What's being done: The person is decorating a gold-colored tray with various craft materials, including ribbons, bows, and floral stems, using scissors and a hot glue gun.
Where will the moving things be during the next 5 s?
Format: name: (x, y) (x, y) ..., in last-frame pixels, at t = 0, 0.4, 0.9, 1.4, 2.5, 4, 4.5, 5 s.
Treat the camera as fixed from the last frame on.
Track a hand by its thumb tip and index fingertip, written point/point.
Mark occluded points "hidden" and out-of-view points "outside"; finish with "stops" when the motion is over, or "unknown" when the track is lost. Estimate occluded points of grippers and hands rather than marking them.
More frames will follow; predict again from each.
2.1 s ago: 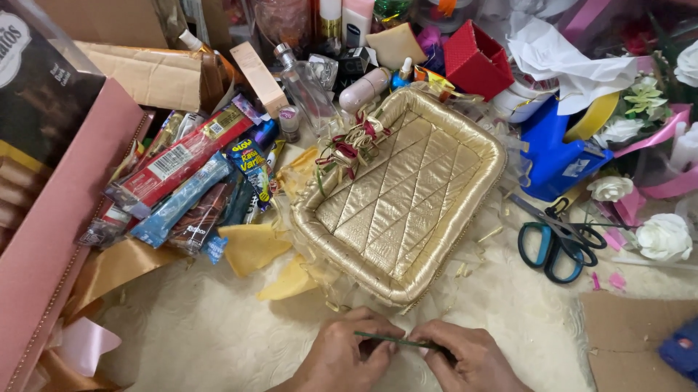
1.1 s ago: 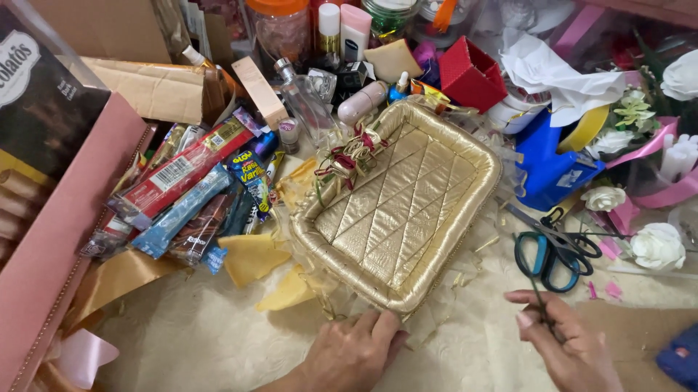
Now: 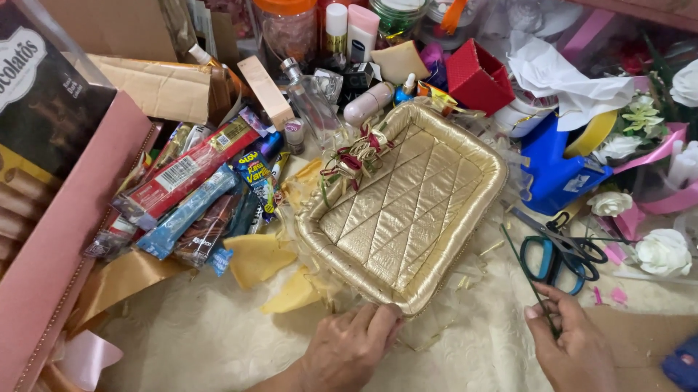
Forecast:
left hand: (401, 317)/(388, 316) (383, 311)/(385, 320) (397, 315)/(383, 319) (400, 323)/(389, 321) (391, 319)/(396, 319) (400, 336)/(396, 328) (406, 341)/(396, 326) (403, 333)/(394, 336)
right hand: (531, 311)/(537, 288) (525, 310)/(533, 285) (523, 312)/(532, 285) (423, 336)/(415, 326) (417, 342)/(415, 326) (427, 328)/(419, 320) (430, 326)/(425, 322) (451, 318)/(444, 311)

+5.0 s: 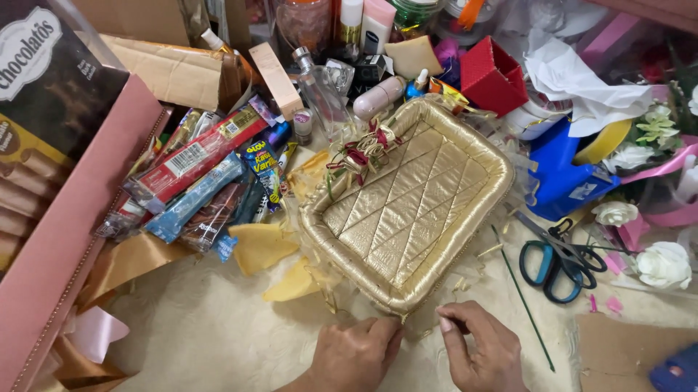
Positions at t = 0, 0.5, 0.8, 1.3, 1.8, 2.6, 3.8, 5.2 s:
gold quilted tray: (407, 204) (407, 204) (407, 204) (407, 204) (409, 207) (444, 222) (438, 263) (438, 260)
yellow fabric square: (263, 246) (263, 246) (263, 246) (256, 245) (251, 232) (329, 181) (262, 178) (262, 178)
left hand: (399, 329)/(389, 331) (401, 327)/(389, 331) (395, 331)/(392, 328) (314, 267)/(304, 233) (273, 263)/(287, 218) (306, 172)/(305, 149) (385, 268)/(328, 286) (318, 255)/(344, 248)
right hand: (447, 319)/(440, 311) (419, 331)/(414, 324) (433, 328)/(435, 331) (471, 306)/(467, 304) (462, 233)/(484, 208) (490, 248)/(492, 236) (484, 252)/(474, 239) (489, 253)/(479, 238)

